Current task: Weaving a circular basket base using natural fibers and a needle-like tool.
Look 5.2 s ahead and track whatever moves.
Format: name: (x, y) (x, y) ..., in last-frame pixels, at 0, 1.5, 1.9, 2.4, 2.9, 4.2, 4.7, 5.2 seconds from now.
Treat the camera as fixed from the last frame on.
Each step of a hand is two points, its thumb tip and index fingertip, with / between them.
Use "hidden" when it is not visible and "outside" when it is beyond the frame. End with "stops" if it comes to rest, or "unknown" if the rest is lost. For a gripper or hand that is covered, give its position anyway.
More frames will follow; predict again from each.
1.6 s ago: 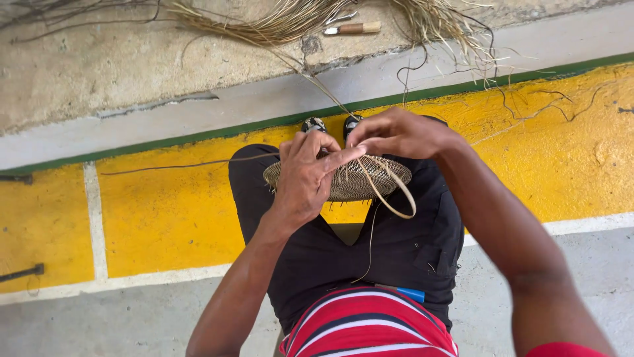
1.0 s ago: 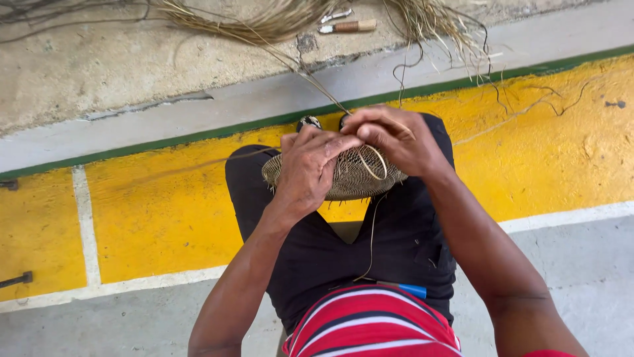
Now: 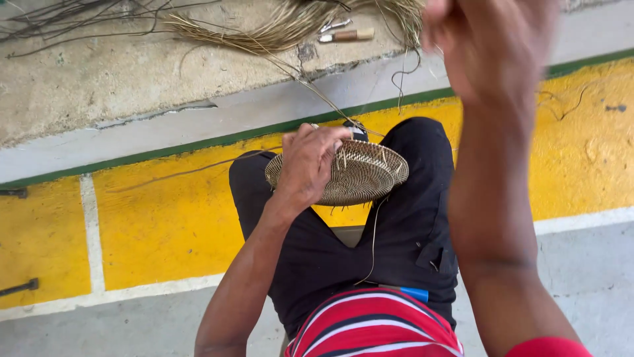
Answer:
pale weaving fiber strand: hidden (374, 184) (363, 152) (338, 93) (359, 85) (367, 175) (338, 104) (353, 112)
left hand: (338, 136)/(345, 120) (341, 154)/(359, 142) (342, 143)/(357, 134) (339, 138)/(354, 130) (339, 135)/(348, 127) (340, 152)/(356, 141) (339, 148)/(356, 138) (336, 137)/(341, 124)

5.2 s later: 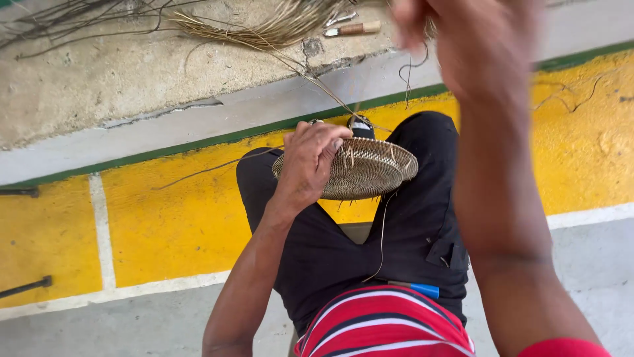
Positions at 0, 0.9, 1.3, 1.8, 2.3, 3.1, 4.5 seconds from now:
pale weaving fiber strand: (358, 114) (392, 133) (372, 169) (336, 120) (336, 74) (386, 125) (347, 154)

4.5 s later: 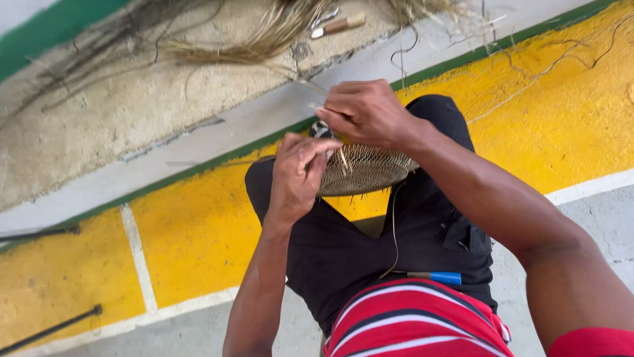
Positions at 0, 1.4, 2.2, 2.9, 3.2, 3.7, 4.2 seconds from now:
round woven basket base: (351, 170) (348, 190) (343, 186) (336, 169) (338, 167) (333, 172) (333, 173)
pale weaving fiber strand: (342, 157) (363, 183) (351, 159) (354, 83) (382, 140) (385, 108) (387, 110)
left hand: (331, 149)/(337, 140) (345, 220)/(341, 206) (349, 211)/(342, 196) (338, 153)/(335, 145) (337, 149)/(346, 135) (337, 152)/(354, 132) (335, 151)/(353, 132)
right hand: (322, 108)/(338, 116) (378, 217)/(379, 201) (378, 206)/(378, 184) (352, 114)/(360, 129) (425, 139)/(406, 142) (375, 151)/(379, 141) (375, 151)/(378, 145)

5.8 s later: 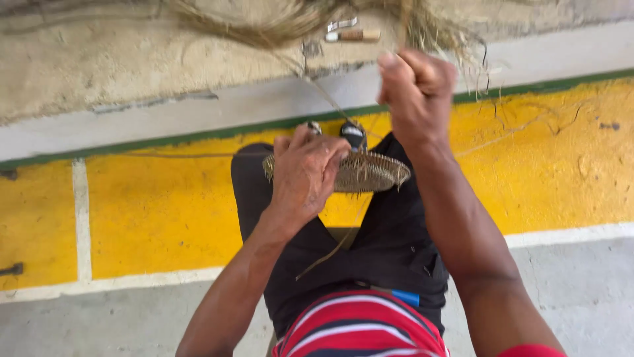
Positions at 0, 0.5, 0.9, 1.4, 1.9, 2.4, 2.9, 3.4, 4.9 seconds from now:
round woven basket base: (338, 171) (331, 169) (330, 170) (331, 171) (334, 167) (342, 165) (335, 167) (331, 170) (331, 183)
pale weaving fiber strand: (376, 139) (387, 125) (384, 131) (383, 142) (367, 166) (362, 115) (376, 130) (377, 133) (366, 209)
left hand: (343, 152)/(348, 145) (341, 155)/(358, 140) (340, 155)/(356, 140) (339, 155)/(356, 139) (341, 159)/(362, 144) (342, 156)/(359, 146) (342, 150)/(353, 140) (341, 153)/(353, 140) (346, 206)/(337, 191)
right hand: (380, 56)/(380, 92) (374, 168)/(384, 155) (364, 159)/(367, 155) (361, 153)/(363, 151) (372, 136)/(368, 136) (382, 24)/(379, 30) (389, 201)/(389, 181) (359, 161)/(365, 155) (368, 176)/(357, 175)

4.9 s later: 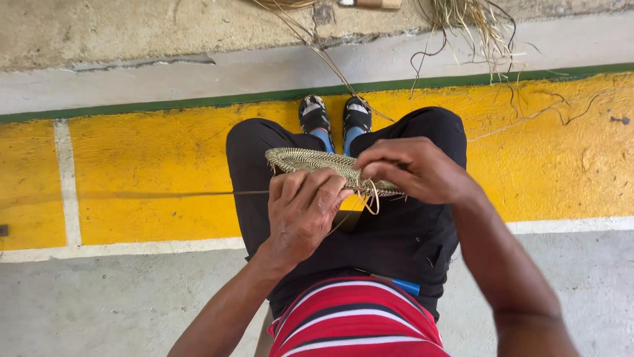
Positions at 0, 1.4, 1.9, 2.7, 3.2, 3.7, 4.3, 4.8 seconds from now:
round woven basket base: (338, 173) (342, 161) (336, 160) (346, 164) (349, 164) (355, 162) (342, 183) (347, 186)
pale weaving fiber strand: (371, 201) (395, 162) (386, 139) (365, 164) (362, 171) (386, 150) (369, 159) (365, 165)
left hand: (352, 197)/(344, 182) (344, 156)/(363, 139) (345, 150)/(362, 133) (349, 160)/(369, 145) (348, 166)/(365, 152) (346, 170)/(362, 156) (342, 214)/(339, 196) (355, 217)/(347, 200)
right hand: (377, 167)/(365, 164) (416, 196)/(410, 188) (366, 161)/(376, 155) (374, 128)/(370, 126) (361, 146)/(356, 139) (394, 98)/(399, 101) (378, 205)/(376, 193) (381, 217)/(378, 208)

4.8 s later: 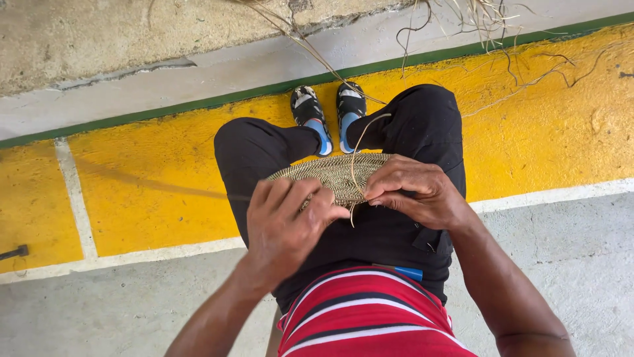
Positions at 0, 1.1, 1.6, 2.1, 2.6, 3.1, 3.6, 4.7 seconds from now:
round woven basket base: (337, 178) (327, 158) (327, 157) (325, 157) (324, 158) (323, 170) (334, 167) (330, 163)
pale weaving fiber strand: (355, 154) (371, 78) (373, 144) (378, 118) (376, 124) (366, 160) (367, 182) (372, 160)
left hand: (347, 210)/(336, 194) (340, 147)/(343, 133) (338, 137)/(353, 122) (336, 132)/(351, 118) (335, 134)/(349, 116) (335, 162)/(348, 143) (342, 177)/(339, 163) (331, 158)/(349, 137)
right hand: (376, 207)/(371, 198) (365, 107)/(366, 121) (392, 186)/(389, 174) (364, 138)/(370, 133) (354, 134)/(358, 131) (364, 148)/(364, 137) (350, 104)/(347, 103) (375, 195)/(374, 176)

